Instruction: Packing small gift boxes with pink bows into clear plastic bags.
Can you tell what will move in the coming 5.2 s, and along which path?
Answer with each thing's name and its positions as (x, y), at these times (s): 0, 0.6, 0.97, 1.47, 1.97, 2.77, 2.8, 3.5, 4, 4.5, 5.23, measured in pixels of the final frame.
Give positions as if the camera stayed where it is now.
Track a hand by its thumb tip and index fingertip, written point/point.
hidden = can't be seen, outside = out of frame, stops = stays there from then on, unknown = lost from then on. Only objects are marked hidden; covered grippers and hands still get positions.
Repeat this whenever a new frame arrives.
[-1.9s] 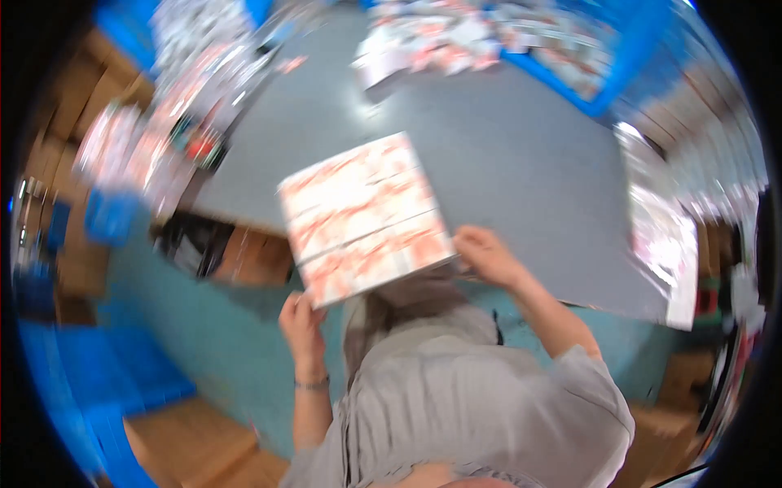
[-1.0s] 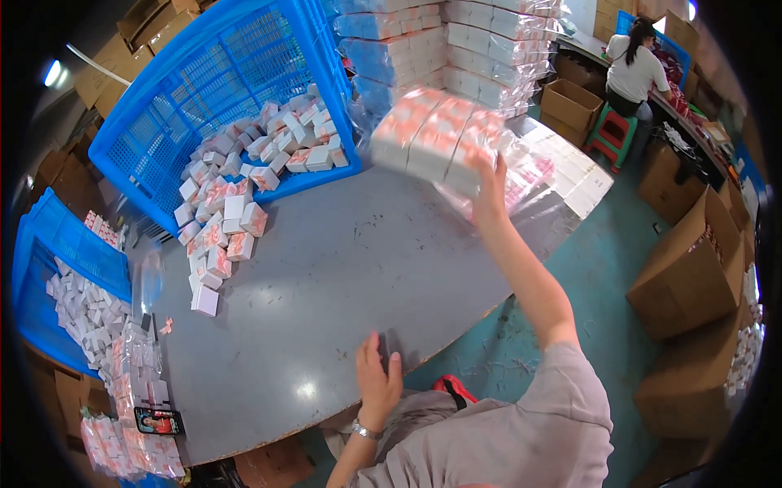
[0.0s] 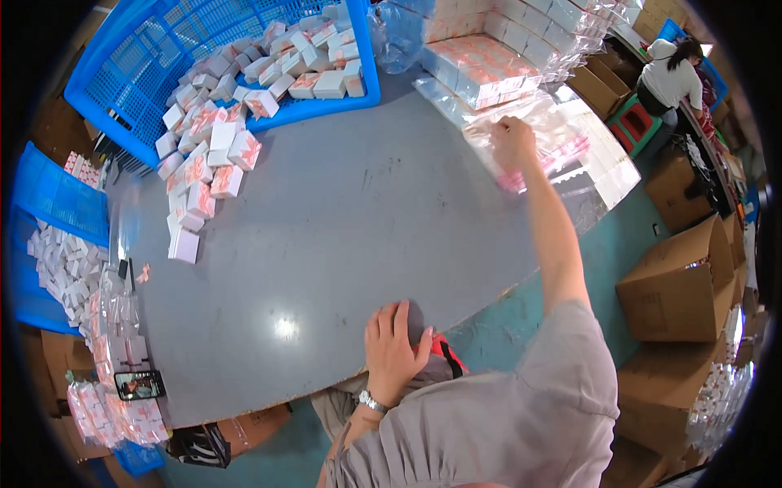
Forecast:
clear plastic bag: (528, 140) (252, 294) (223, 336) (212, 345) (227, 349) (233, 363) (233, 362) (229, 350) (228, 356) (232, 360) (234, 370)
pair of gift boxes with pink bows: hidden hidden hidden (255, 237) (286, 239) (286, 239) (286, 239) (330, 295) (290, 224) (329, 227) (281, 263)
left hand: (427, 331)/(404, 302) (296, 343)/(275, 329) (250, 384)/(218, 386) (247, 381)/(222, 372) (244, 390)/(228, 380) (234, 367)/(232, 367) (223, 368)/(221, 367) (267, 378)/(257, 369) (266, 373)/(256, 363) (269, 378)/(259, 367) (266, 388)/(253, 367)
right hand: (495, 128)/(498, 129) (262, 325)/(266, 330) (172, 257)/(158, 236) (248, 243)/(235, 231) (294, 364)/(267, 364) (296, 357)/(283, 362) (297, 357)/(283, 362) (317, 299)/(313, 284) (272, 213)/(272, 186) (324, 212)/(331, 196) (299, 292)/(266, 248)

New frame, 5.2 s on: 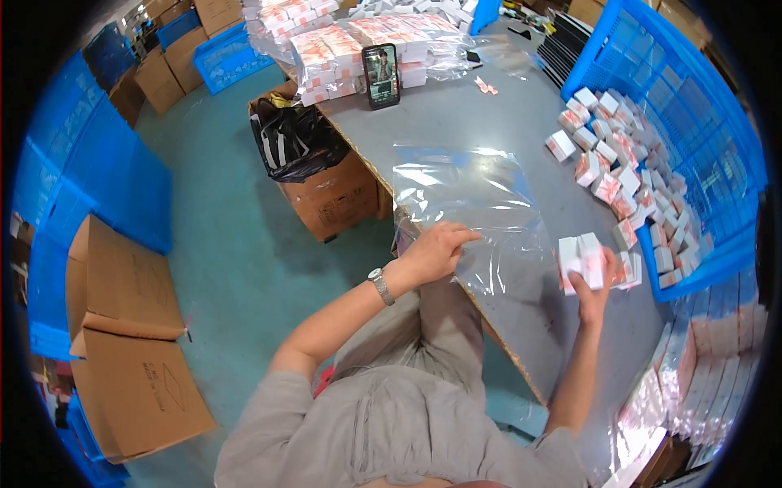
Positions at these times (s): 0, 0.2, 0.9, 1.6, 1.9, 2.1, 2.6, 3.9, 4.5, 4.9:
clear plastic bag: (470, 213) (488, 217) (478, 202) (483, 202) (496, 211) (492, 208) (487, 228) (491, 236) (517, 237) (522, 243)
pair of gift boxes with pink bows: (582, 262) (536, 268) (518, 232) (507, 229) (504, 205) (498, 194) (498, 185) (511, 182) (518, 180) (518, 180)
left hand: (456, 251)/(480, 237) (482, 243)/(513, 223) (485, 267)/(506, 266) (452, 259)/(475, 219) (470, 283)/(510, 260) (466, 280)/(506, 256) (471, 312)/(518, 294) (479, 318)/(517, 289) (474, 290)/(514, 256) (468, 284)/(507, 249)
right hand: (565, 283)/(590, 247) (531, 300)/(554, 250) (503, 245)/(528, 208) (499, 234)/(523, 206) (491, 217)/(518, 182) (487, 214)/(517, 175) (487, 203)/(508, 170) (505, 204)/(513, 173) (510, 269)/(504, 244) (611, 271)/(636, 258)

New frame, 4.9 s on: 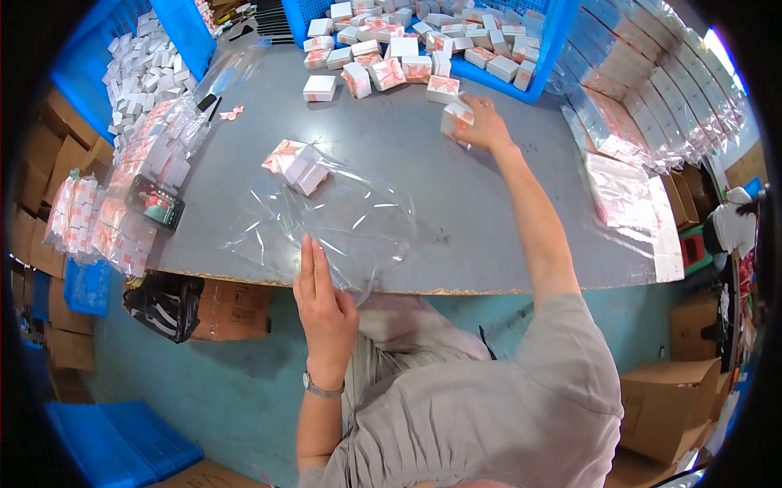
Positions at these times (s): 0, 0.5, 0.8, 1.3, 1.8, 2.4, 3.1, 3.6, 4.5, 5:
clear plastic bag: (328, 220) (314, 222) (316, 227) (315, 230) (313, 224) (296, 233) (299, 241) (299, 235) (313, 231) (313, 235)
gift box with pink bow: (458, 120) (440, 154) (447, 134) (478, 147) (428, 164) (452, 165) (447, 185) (432, 157) (468, 173) (479, 184)
gift box with pink bow: (472, 110) (472, 110) (472, 110) (472, 110) (472, 110) (449, 193) (448, 205) (419, 191) (410, 188) (410, 188)
left hand: (329, 293)/(315, 242) (321, 293)/(305, 241) (319, 293)/(303, 243) (314, 294)/(297, 243) (315, 289)/(297, 236) (320, 292)/(298, 244) (322, 290)/(299, 244) (320, 288)/(294, 244) (301, 298)/(280, 254) (297, 301)/(277, 256)
right hand: (456, 131)/(467, 96) (445, 146)/(444, 122) (447, 144)/(453, 118) (484, 169)/(483, 132) (433, 193)/(424, 156) (465, 169)/(444, 158) (457, 201)/(433, 161) (441, 191)/(410, 179) (474, 204)/(458, 149) (470, 182)/(476, 173)

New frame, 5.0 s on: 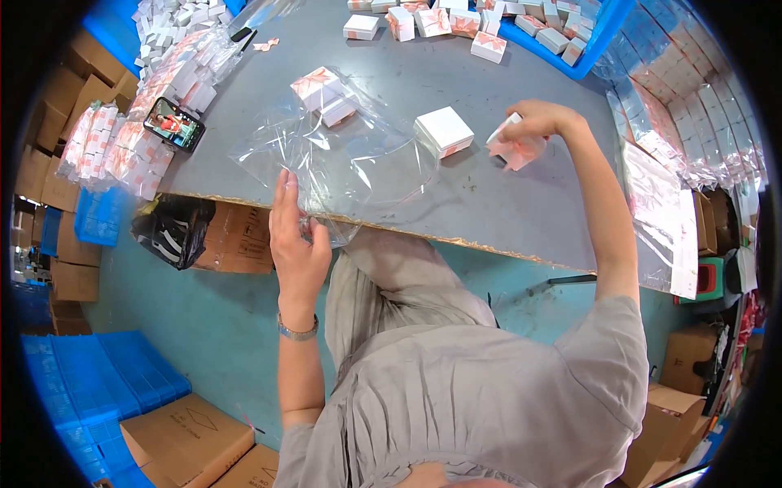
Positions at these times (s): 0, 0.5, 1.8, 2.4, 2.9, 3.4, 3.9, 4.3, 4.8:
clear plastic bag: (336, 159) (316, 153) (314, 168) (318, 156) (303, 169) (322, 162) (310, 171) (304, 174) (296, 160)
gift box with pink bow: (516, 143) (505, 127) (448, 111) (446, 118) (470, 126) (471, 145) (458, 138) (485, 155) (377, 204)
gift box with pink bow: (444, 132) (444, 132) (444, 132) (434, 134) (455, 147) (459, 163) (466, 161) (487, 173) (379, 231)
left hand: (307, 226)/(294, 176) (307, 225)/(292, 176) (327, 225)/(304, 177) (308, 219)/(288, 174) (296, 225)/(277, 179) (305, 222)/(288, 174) (315, 223)/(292, 176) (310, 227)/(291, 174) (319, 235)/(303, 170)
right hand: (507, 137)/(514, 132) (500, 125)/(521, 115) (456, 132)/(454, 85) (451, 136)/(457, 92) (467, 149)/(466, 104) (481, 169)/(467, 130) (463, 153)/(467, 112) (491, 173)/(495, 129) (411, 233)/(384, 170)

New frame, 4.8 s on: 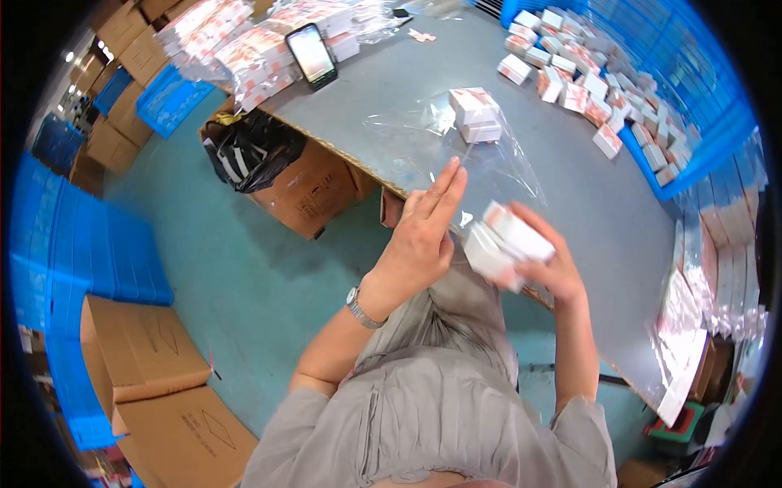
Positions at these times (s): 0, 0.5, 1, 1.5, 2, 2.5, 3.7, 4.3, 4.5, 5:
clear plastic bag: (458, 159) (474, 163) (480, 164) (471, 165) (453, 141) (447, 148) (457, 141) (480, 153) (489, 152) (479, 134)
gift box with pink bow: (518, 234) (453, 117) (447, 112) (442, 108) (442, 108) (435, 105) (434, 95) (447, 104) stops
gift box with pink bow: (491, 256) (464, 182) (442, 133) (444, 133) (444, 133) (432, 124) (433, 117) (454, 125) stops
left hand: (437, 233)/(464, 172) (477, 261)/(515, 207) (461, 251)/(495, 197) (457, 237)/(481, 193) (465, 209)/(478, 154) (476, 217)/(494, 165) (462, 204)/(478, 150) (435, 176)/(446, 115) (446, 185)/(462, 122) (435, 100)/(439, 48)
right hand: (518, 270)/(511, 207) (441, 149)/(470, 114) (457, 167)/(454, 144) (591, 232)/(575, 223) (460, 179)/(455, 134) (450, 138)/(437, 106) (450, 138)/(441, 104) (591, 192)/(585, 190) (571, 190)/(568, 191) (580, 175)/(582, 169)

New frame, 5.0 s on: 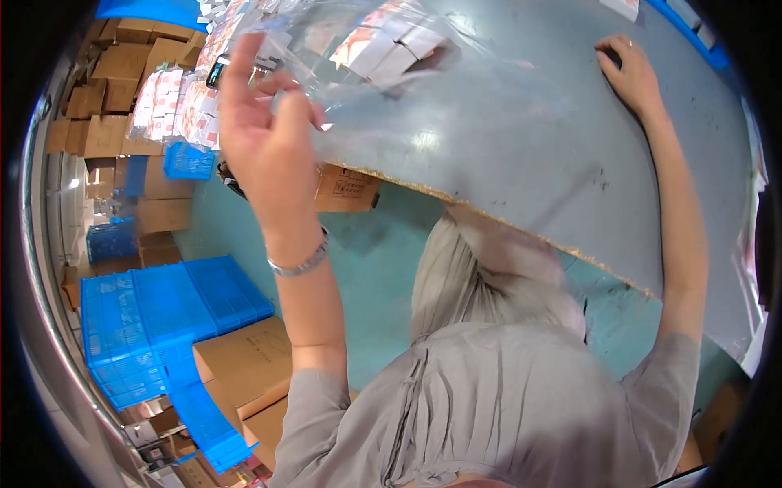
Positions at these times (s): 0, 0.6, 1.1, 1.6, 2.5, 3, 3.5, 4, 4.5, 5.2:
clear plastic bag: (391, 85) (317, 41) (455, 122) (440, 109) (425, 120) (405, 130) (411, 139) (415, 138) (402, 152) (387, 150)
pair of gift boxes with pink bows: hidden hidden outside outside outside (500, 18) (499, 29) (515, 24) (540, 38) (518, 186)
left hand: (297, 97)/(264, 37) (197, 22)/(204, 20) (377, 225)/(392, 173) (414, 238)/(428, 200) (441, 235)/(453, 187) (422, 242)/(429, 197) (421, 249)/(427, 205) (405, 245)/(409, 194) (432, 252)/(413, 188) (432, 242)/(419, 165)
right hand: (602, 54)/(601, 44) (599, 54)/(599, 47) (595, 31)/(607, 7) outside (470, 2)/outside (522, 29)/outside (518, 45)/outside (516, 34)/outside (547, 59)/(537, 7) (540, 203)/(524, 129)

